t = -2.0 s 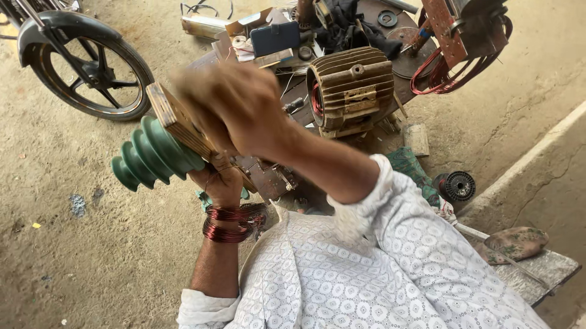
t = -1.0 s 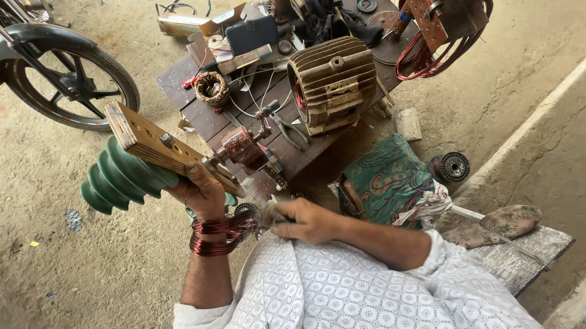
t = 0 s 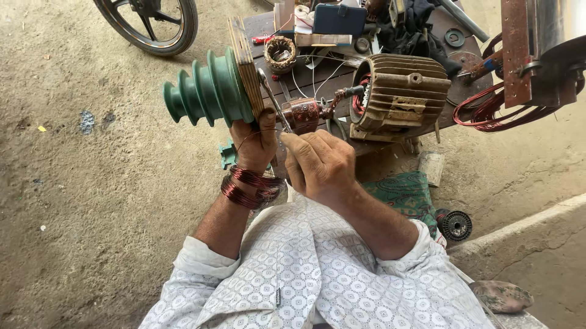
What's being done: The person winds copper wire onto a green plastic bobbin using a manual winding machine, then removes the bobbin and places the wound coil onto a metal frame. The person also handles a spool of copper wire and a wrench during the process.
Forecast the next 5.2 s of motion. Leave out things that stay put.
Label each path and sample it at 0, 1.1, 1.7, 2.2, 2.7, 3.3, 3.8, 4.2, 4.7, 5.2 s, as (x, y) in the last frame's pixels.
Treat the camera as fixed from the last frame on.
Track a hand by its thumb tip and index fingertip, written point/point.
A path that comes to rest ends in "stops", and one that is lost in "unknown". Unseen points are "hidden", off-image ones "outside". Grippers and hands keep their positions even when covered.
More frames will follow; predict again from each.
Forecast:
steel wrench: (274, 101) (293, 43) (269, 91) (267, 91) (277, 10) (263, 76) (307, 118) (327, 137) (344, 153) (317, 129)
wound copper wire coil bundle: (250, 187) (253, 184) (253, 184) (255, 186) (255, 181) (253, 181) (255, 185) (252, 179) (238, 190) (237, 189)
green stepped bobbin on wooden arm: (212, 90) (208, 78) (201, 79) (200, 83) (203, 73) (200, 80) (204, 84) (202, 81) (192, 96) (189, 106)
left hand: (270, 112)/(267, 109) (274, 96)/(258, 83) (276, 97)/(254, 83) (279, 110)/(255, 91) (277, 102)/(248, 78) (276, 107)/(253, 84) (281, 116)/(263, 93) (276, 106)/(256, 89) (254, 115)/(234, 99) (245, 117)/(211, 98)
right hand: (288, 149)/(288, 135) (336, 25)/(319, 2) (276, 138)/(271, 127) (291, 132)/(275, 125) outside (296, 86)/(275, 79) unknown

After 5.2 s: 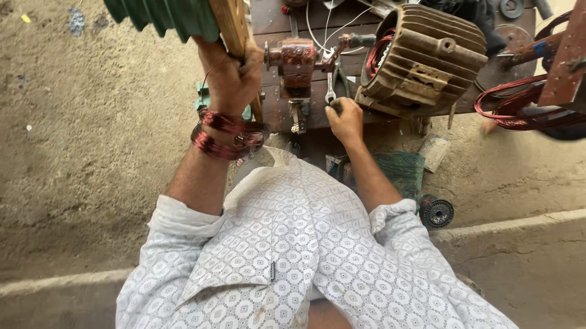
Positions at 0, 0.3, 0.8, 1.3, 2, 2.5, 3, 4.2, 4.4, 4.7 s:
steel wrench: (331, 84) (330, 70) (330, 70) (330, 70) (330, 70) (330, 70) (330, 70) hidden hidden hidden
wound copper wire coil bundle: (225, 135) (227, 125) (226, 116) (229, 159) (330, 181) (416, 213) (483, 213) (541, 172) (554, 171) outside
green stepped bobbin on wooden arm: (167, 15) (169, 3) outside outside outside hidden hidden hidden hidden hidden
left hand: (247, 50)/(207, 14) (255, 31)/(216, 0) (270, 16)/outside (281, 91)/(271, 71) (301, 190)/(305, 188) (347, 194)/(346, 183) (357, 146)/(359, 134) (505, 117)/(547, 92) (521, 110)/(568, 88) (512, 100)/(521, 90)
right hand: (325, 104)/(330, 100) (304, 132)/(314, 117) (232, 148)/(248, 107) (243, 177)/(243, 165) (328, 202)/(327, 195) (408, 218)/(409, 216) (487, 210)/(485, 212) (548, 165)/(546, 165) (563, 160)/(565, 162) outside

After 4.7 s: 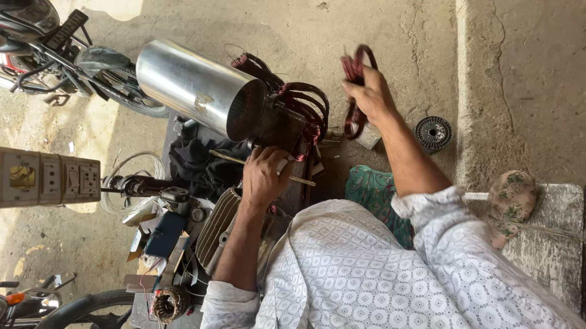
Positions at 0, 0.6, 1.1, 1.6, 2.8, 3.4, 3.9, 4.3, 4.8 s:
wound copper wire coil bundle: (357, 90) (312, 62) (254, 64) (249, 64) (253, 65) (257, 61) (259, 62) (264, 66) hidden
left hand: (292, 164)/(285, 156) (267, 174)/(262, 167) (273, 168)/(273, 162) (274, 167)/(275, 163) (276, 165)/(278, 160) (277, 162)/(280, 156) (278, 167)/(278, 152) (264, 172)/(258, 158) (290, 216)/(281, 203)
right hand: (344, 81)/(346, 82) (283, 47)/(287, 42) (260, 80)/(239, 58) (239, 96)/(236, 44) (248, 43)/(249, 48) (246, 44)/(250, 39) (251, 77)/(261, 34) (280, 56)/(280, 39) (278, 155)/(278, 149)

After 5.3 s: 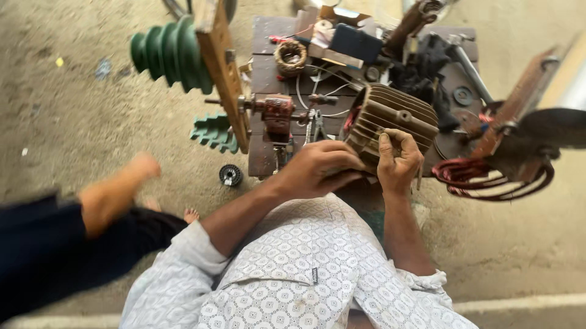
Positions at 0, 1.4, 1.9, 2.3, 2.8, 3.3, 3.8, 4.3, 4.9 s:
grey spool of copper wire: (231, 175) (231, 175) (231, 175) (231, 175) (230, 180) (225, 197) (208, 231) (223, 238) (291, 219)
left hand: (355, 178)/(358, 171) (192, 215)/(189, 215) (210, 196)/(208, 195) (236, 180)/(236, 179) (241, 174)/(231, 174) (206, 199)/(204, 195) (171, 251)/(167, 226) (186, 264)/(197, 222) (268, 268)/(242, 205)
right hand: (386, 135)/(387, 133) (240, 189)/(244, 182) (255, 159)/(250, 153) (264, 164)/(258, 160) (271, 171)/(265, 165) (259, 159)/(255, 156) (243, 153)/(243, 148) (246, 247)/(240, 239) (268, 258)/(268, 237)

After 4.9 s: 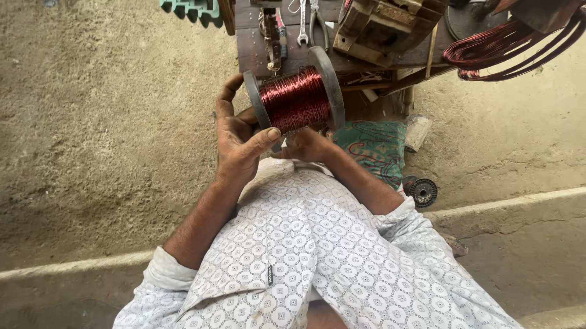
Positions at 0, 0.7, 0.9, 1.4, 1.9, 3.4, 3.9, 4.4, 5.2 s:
grey spool of copper wire: (294, 99) (283, 106) (278, 107) (276, 123) (278, 146) (311, 127) (288, 99) (315, 77) (314, 26)
chair with green patterned cushion: (371, 154) (371, 154) (371, 154) (363, 168) (365, 168) (368, 178) (350, 133) stops
left hand: (276, 132)/(236, 77) (257, 125)/(240, 72) (254, 122)/(238, 69) (253, 130)/(246, 91) (262, 160)/(241, 121) (292, 140)/(281, 92) (269, 124)/(261, 71) (296, 113)/(314, 66) (327, 56)/(313, 21)
right hand: (274, 156)/(271, 139) (277, 130)/(277, 118) (315, 154)/(321, 147) (336, 241)/(345, 238) (337, 240)/(350, 244) (353, 206)/(354, 211) (344, 148)/(354, 139) (363, 111)/(369, 102) (421, 102)/(424, 97)

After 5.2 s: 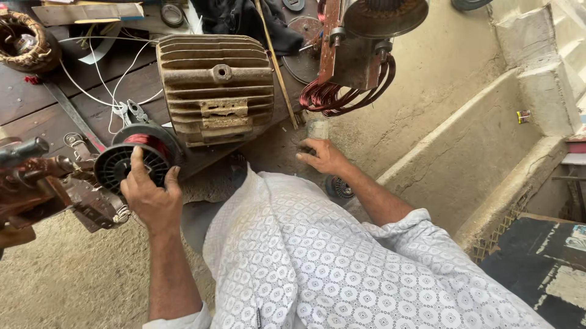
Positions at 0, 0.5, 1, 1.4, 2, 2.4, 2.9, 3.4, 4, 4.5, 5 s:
wound copper wire coil bundle: hidden hidden hidden hidden hidden hidden (375, 50) (375, 50) outside (371, 0) outside
grey spool of copper wire: (140, 160) (133, 146) (156, 152) (175, 149) stops
left hand: (178, 168)/(139, 147) (162, 146)/(137, 135) (145, 156)/(123, 145) (162, 145)/(136, 137) (237, 90)/(200, 64) (235, 98)/(196, 69) (254, 98)/(216, 71) (220, 95)/(189, 73) (232, 94)/(205, 72) (247, 96)/(216, 73) (253, 95)/(221, 74)
right hand: (298, 157)/(300, 146) (287, 171)/(288, 163) (299, 145)/(300, 135) (309, 135)/(326, 116) (324, 114)/(353, 95) (348, 121)/(354, 116) (344, 105)/(363, 84) (379, 82)/(373, 69) (360, 30)/(363, 20) (364, 27)/(363, 24) (369, 34)/(376, 17)

